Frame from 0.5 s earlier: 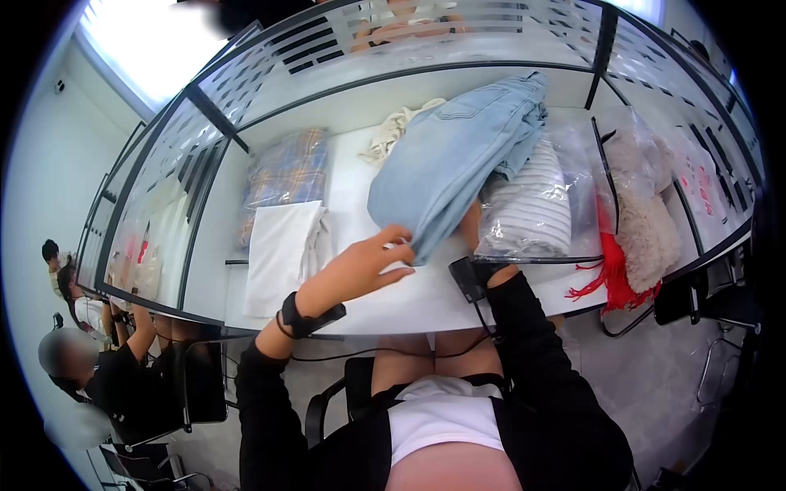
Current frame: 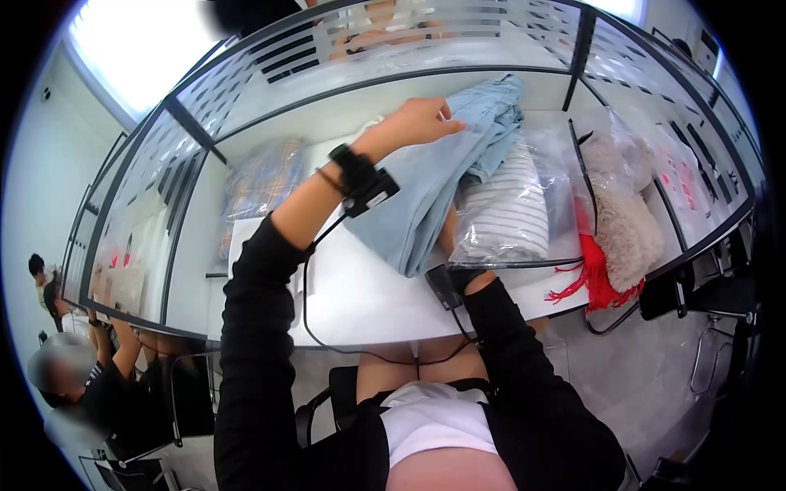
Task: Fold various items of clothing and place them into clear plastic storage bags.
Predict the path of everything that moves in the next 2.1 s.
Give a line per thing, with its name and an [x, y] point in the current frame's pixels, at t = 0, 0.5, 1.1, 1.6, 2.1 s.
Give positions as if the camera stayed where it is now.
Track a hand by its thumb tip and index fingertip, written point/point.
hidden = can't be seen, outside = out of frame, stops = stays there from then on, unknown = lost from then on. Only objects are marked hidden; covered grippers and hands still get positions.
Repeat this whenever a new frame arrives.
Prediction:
light blue jeans: [432, 178] [437, 169] [378, 186] [391, 207] [379, 200]
left hand: [464, 131]/[444, 121] [452, 96]/[443, 93] [263, 211]/[257, 180] [325, 227]/[310, 183] [300, 179]/[300, 166]
right hand: [454, 206]/[441, 198] [449, 213]/[439, 203] [431, 193]/[431, 176] [431, 300]/[414, 284] [403, 112]/[422, 111]

